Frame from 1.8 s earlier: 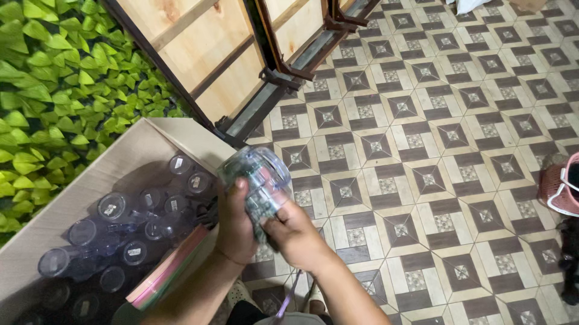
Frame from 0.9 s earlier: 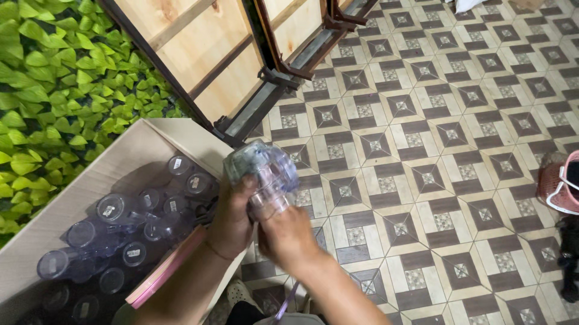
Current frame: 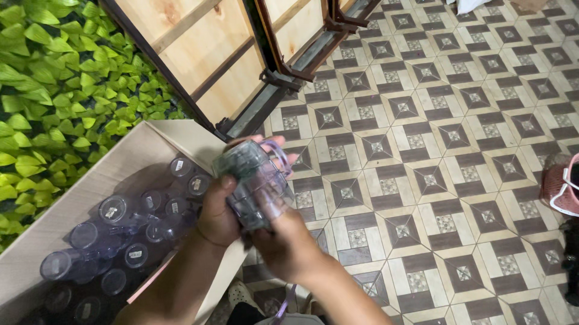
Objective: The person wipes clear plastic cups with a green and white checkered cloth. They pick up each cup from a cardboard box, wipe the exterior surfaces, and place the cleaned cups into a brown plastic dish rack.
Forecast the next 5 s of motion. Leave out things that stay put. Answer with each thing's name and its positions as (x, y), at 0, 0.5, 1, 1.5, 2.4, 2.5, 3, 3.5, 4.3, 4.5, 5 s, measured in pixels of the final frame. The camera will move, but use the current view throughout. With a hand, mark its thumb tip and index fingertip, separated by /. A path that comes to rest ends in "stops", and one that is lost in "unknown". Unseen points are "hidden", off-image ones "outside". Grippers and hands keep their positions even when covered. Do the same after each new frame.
clear plastic cup with handle: (252, 183) (254, 190) (250, 182) (258, 189) (261, 190) (260, 192) (254, 192) (257, 191) (267, 183) (255, 182) (259, 189)
green and white checkered cloth: (242, 177) (244, 183) (243, 166) (240, 176) (249, 177) (247, 178) (247, 180) (247, 186) (259, 184) (246, 171) (249, 171)
left hand: (232, 178)/(257, 140) (233, 178)/(244, 152) (213, 152)/(256, 139) (219, 169)/(247, 149) (222, 177)/(258, 141) (223, 173)/(259, 143) (183, 176)/(262, 137) (241, 187)/(257, 130) (203, 161)/(243, 139) (212, 163)/(252, 146) (233, 186)/(257, 144)
right hand: (254, 238)/(242, 196) (258, 235)/(238, 195) (262, 224)/(244, 192) (262, 234)/(246, 217) (270, 225)/(248, 201) (266, 228)/(242, 206) (259, 247)/(249, 223) (259, 246)/(244, 209) (277, 233)/(273, 184) (270, 233)/(252, 189) (265, 234)/(250, 213)

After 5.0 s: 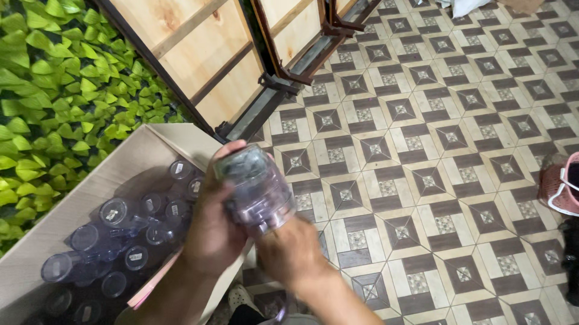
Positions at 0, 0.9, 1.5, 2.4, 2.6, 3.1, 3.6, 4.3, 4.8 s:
clear plastic cup with handle: (254, 188) (214, 163) (239, 207) (176, 226) (147, 247) (39, 319) outside outside outside
green and white checkered cloth: (244, 172) (260, 193) (222, 168) (190, 184) (166, 195) (61, 277) outside outside outside
left hand: (226, 183)/(251, 144) (226, 168)/(215, 142) (272, 229)/(253, 183) (199, 250)/(164, 200) (151, 273)/(141, 216) (66, 316)/(21, 292) outside outside outside
right hand: (261, 233)/(246, 212) (280, 222)/(269, 201) (250, 192)/(239, 174) (210, 192)/(204, 177) (187, 219)/(183, 190) (72, 300)/(66, 269) outside outside outside

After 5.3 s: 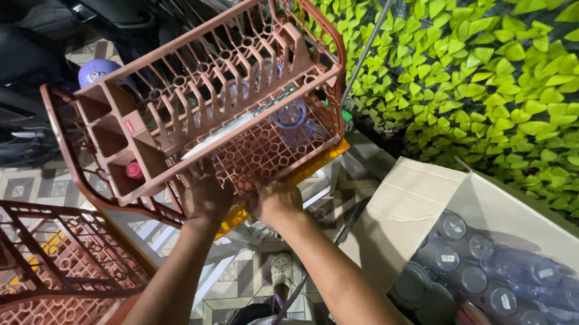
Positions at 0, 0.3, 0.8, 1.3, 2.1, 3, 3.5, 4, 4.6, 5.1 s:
green and white checkered cloth: (261, 226) (269, 225) (391, 261) outside outside outside outside hidden outside outside
left hand: (232, 181)/(203, 148) (219, 171)/(191, 151) (371, 239)/(374, 210) outside/(530, 320) outside outside outside outside outside unknown
right hand: (249, 191)/(253, 171) (260, 197)/(259, 181) (403, 244)/(404, 213) outside outside outside outside unknown

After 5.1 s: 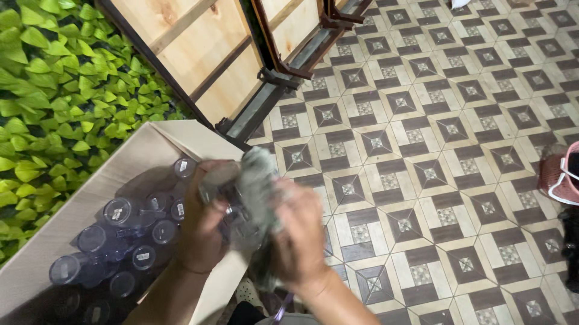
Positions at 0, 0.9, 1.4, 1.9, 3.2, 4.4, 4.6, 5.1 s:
green and white checkered cloth: (257, 203) (281, 216) (280, 215) (287, 216) (252, 238) (254, 187) (244, 206) (255, 212)
clear plastic cup with handle: (226, 200) (246, 215) (240, 197) (246, 204) (224, 179) (245, 218) (208, 176) (221, 190)
left hand: (219, 191)/(235, 165) (254, 223)/(253, 181) (261, 208)/(232, 167) (257, 214)/(235, 171) (227, 188)/(234, 168) (220, 192)/(248, 172) (174, 166)/(217, 149) (198, 175)/(225, 154)
right hand: (275, 216)/(271, 187) (280, 203)/(288, 184) (287, 196)/(283, 185) (302, 184)/(286, 176) (265, 214)/(259, 177) (257, 180)/(237, 148) (249, 229)/(232, 192) (246, 211)/(247, 171)

